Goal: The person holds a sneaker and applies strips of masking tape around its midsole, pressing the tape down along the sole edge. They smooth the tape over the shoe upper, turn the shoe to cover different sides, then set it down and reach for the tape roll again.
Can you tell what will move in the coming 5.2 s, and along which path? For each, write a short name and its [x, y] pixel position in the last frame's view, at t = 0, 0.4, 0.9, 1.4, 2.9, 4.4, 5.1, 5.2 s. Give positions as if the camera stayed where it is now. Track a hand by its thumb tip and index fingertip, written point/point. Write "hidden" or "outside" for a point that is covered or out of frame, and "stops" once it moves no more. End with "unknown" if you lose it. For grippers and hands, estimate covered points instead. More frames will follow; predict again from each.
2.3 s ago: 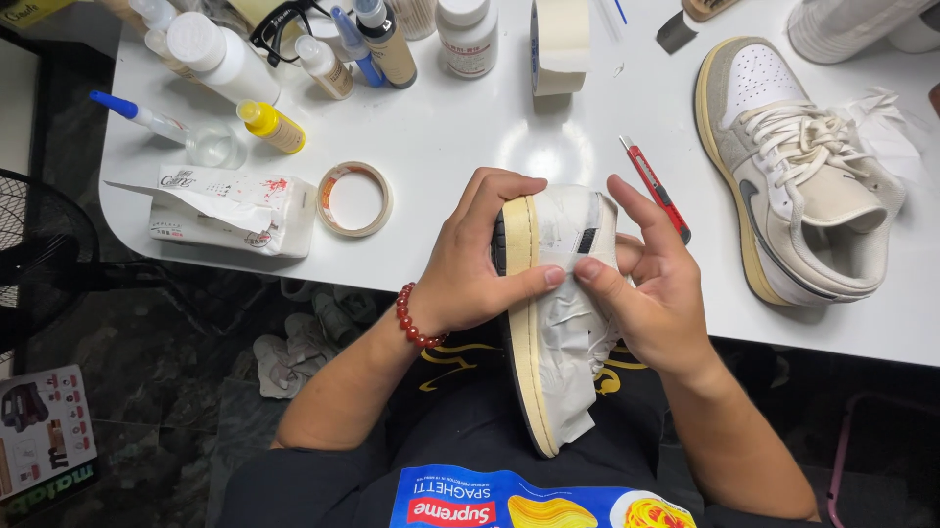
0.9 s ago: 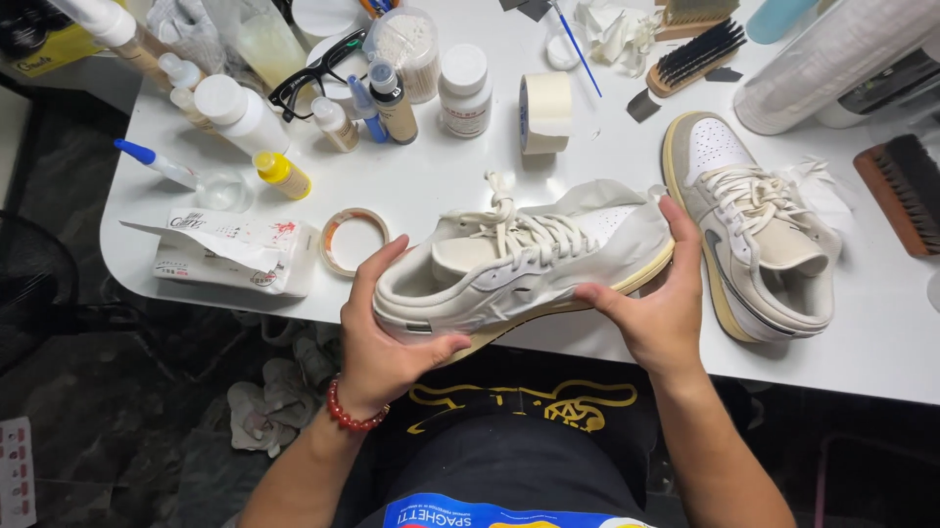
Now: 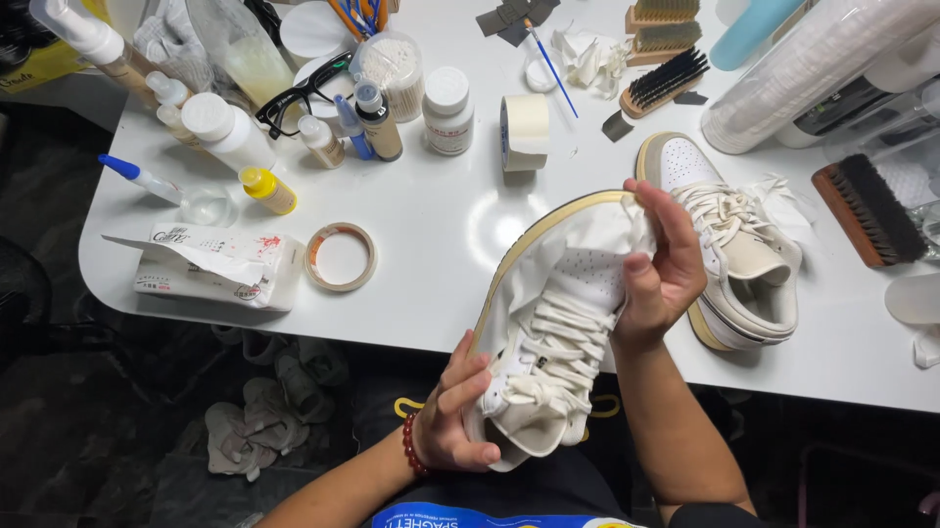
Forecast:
white sneaker covered in masking tape: [558, 326] [547, 347] [552, 370] [559, 382] [543, 366] [536, 343] [533, 332] [536, 325]
left hand: [512, 447]/[495, 443] [470, 435]/[466, 360] [547, 322]/[578, 302] [540, 338]/[555, 324] [546, 310]/[551, 285] [535, 288]/[559, 246] [526, 301]/[515, 216] [498, 272]/[515, 208]
right hand: [638, 253]/[651, 191] [598, 290]/[600, 251] [640, 369]/[615, 321] [663, 397]/[619, 343] [587, 385]/[586, 302] [600, 410]/[576, 311] [559, 403]/[576, 333] [583, 386]/[585, 329]

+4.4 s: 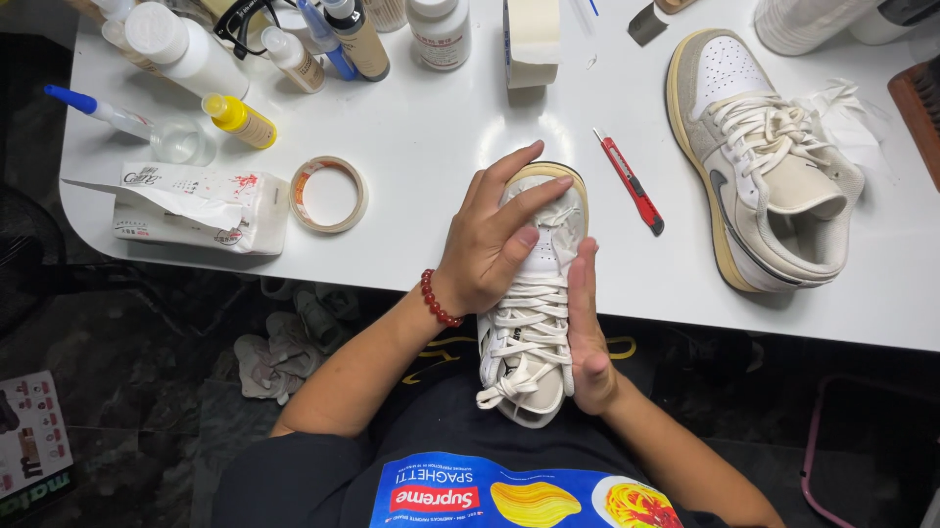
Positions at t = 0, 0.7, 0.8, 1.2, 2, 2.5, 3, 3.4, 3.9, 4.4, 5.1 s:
white sneaker covered in masking tape: [533, 290] [531, 278] [534, 269] [538, 310] [567, 327] [571, 315] [506, 219] [486, 192] [461, 157] [450, 135] [488, 149]
left hand: [533, 229]/[562, 179] [521, 243]/[512, 144] [488, 210]/[512, 134] [496, 189]/[520, 172] [516, 298]/[498, 222] [502, 288]/[513, 183] [461, 229]/[467, 144] [480, 228]/[418, 109] [424, 157]/[387, 58] [447, 188]/[399, 88] [476, 184]/[452, 102]
right hand: [600, 363]/[581, 254] [557, 352]/[580, 277] [584, 335]/[590, 273] [632, 307]/[591, 270] [631, 288]/[596, 272] [636, 257]/[599, 251] [604, 263]/[604, 164] [498, 259]/[505, 138] [497, 268]/[474, 221] [455, 297]/[477, 192] [500, 322]/[511, 229]

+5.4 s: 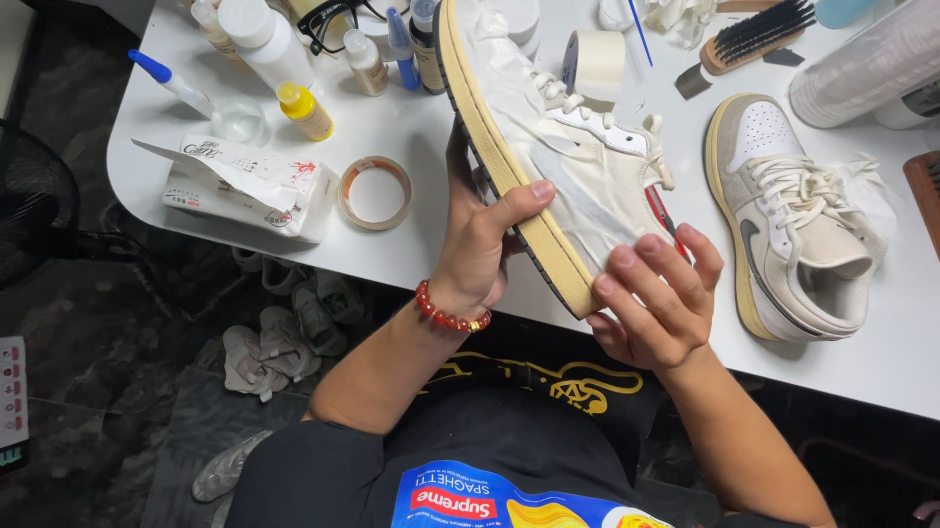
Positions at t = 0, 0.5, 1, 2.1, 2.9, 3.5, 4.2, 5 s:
white sneaker covered in masking tape: [561, 158] [515, 156] [572, 199] [620, 230] [595, 246] [592, 244] [593, 236] [610, 234]
left hand: [545, 191]/[506, 108] [548, 241]/[483, 159] [501, 214]/[566, 183] [529, 206]/[611, 196] [562, 275]/[601, 262] [544, 297]/[595, 275] [540, 232]/[611, 236] [528, 213]/[610, 207]
right hand: [587, 316]/[600, 274] [609, 276]/[638, 205] [652, 307]/[679, 233] [650, 343]/[723, 247] [615, 312]/[656, 277] [606, 322]/[622, 302] [618, 337]/[626, 314] [649, 357]/[672, 333]

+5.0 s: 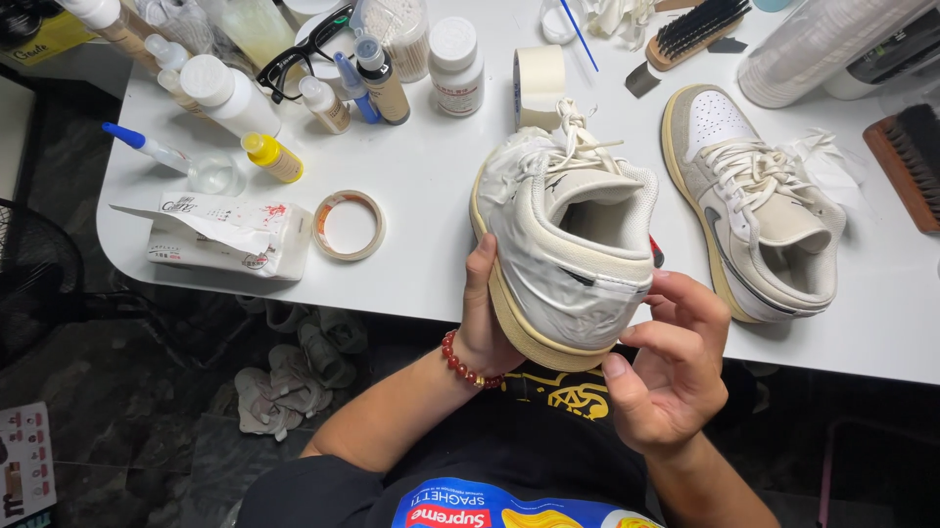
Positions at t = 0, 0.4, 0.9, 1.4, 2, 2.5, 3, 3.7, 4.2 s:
white sneaker covered in masking tape: [561, 242] [550, 221] [521, 203] [501, 202] [501, 210] [502, 214] [506, 214] [516, 211] [543, 242]
left hand: [483, 231]/[565, 216] [512, 235]/[528, 193] [533, 265]/[508, 197] [551, 321]/[507, 238] [520, 299]/[493, 226] [547, 323]/[520, 256] [487, 290]/[489, 223] [504, 335]/[495, 235] [492, 345]/[514, 238]
right hand: [609, 356]/[627, 330] [627, 337]/[650, 333] [606, 339]/[632, 334] [590, 340]/[620, 340] [591, 356]/[625, 351] [598, 354]/[636, 364] [580, 356]/[617, 363] [549, 330]/[584, 337] [556, 321]/[581, 272]

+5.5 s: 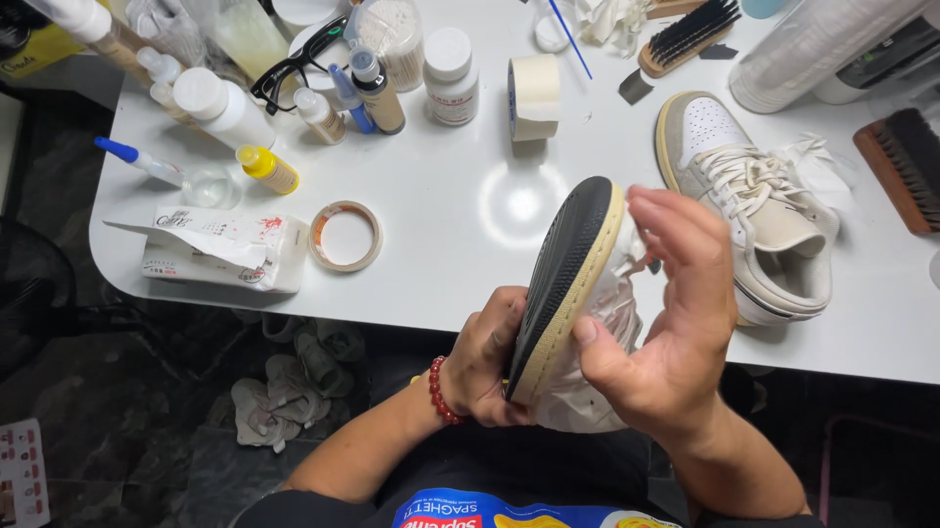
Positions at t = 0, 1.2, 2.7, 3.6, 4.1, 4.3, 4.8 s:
white sneaker covered in masking tape: [580, 305] [511, 333] [534, 322] [495, 269] [497, 256] [484, 262] [469, 246]
left hand: [529, 423]/[522, 292] [432, 293]/[549, 288] [452, 334]/[528, 284] [421, 251]/[487, 233] [416, 250]/[468, 251] [366, 261]/[395, 245] [304, 308]/[323, 327]
right hand: [582, 311]/[652, 209] [565, 390]/[624, 294] [591, 327]/[611, 234] [692, 238]/[752, 164] [498, 385]/[527, 341] [492, 384]/[517, 355] [495, 364]/[513, 339]

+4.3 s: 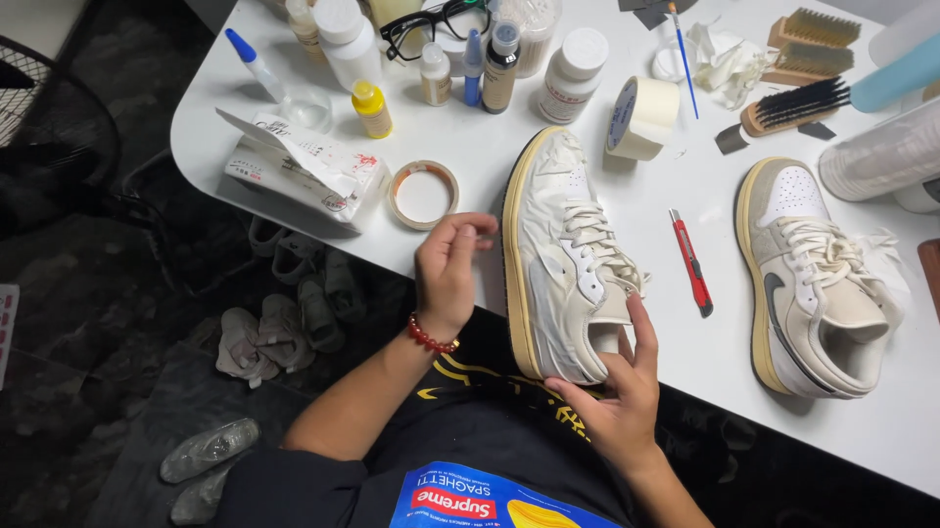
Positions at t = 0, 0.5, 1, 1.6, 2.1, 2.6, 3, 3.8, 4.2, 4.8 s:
white sneaker covered in masking tape: [570, 261] [560, 241] [557, 253] [501, 227] [454, 199] stops
white and grey sneaker with dark swoosh: [812, 282] [812, 282] [812, 282] [812, 282] [812, 282] [810, 298] [785, 366] [676, 414] [699, 413] [651, 435]
thin tape roll with orange core: [423, 195] [423, 195] [423, 195] [394, 216] [563, 302] [718, 188] [766, 181] stops
left hand: [463, 224]/[489, 218] [381, 251]/[391, 275] [481, 269]/[475, 223] [404, 263]/[402, 248] [563, 359]/[579, 351] [710, 222]/[727, 217] [776, 230]/[817, 183] [704, 322]/[770, 303] [672, 313]/[725, 308] [688, 302]/[724, 312]
right hand: [547, 380]/[578, 360] [552, 362]/[579, 344] [558, 370]/[574, 333] [480, 340]/[503, 317] [529, 349]/[553, 310] [792, 387]/[842, 389] [735, 470]/[803, 473] [657, 487]/[700, 502] outside [712, 392]/[718, 362]

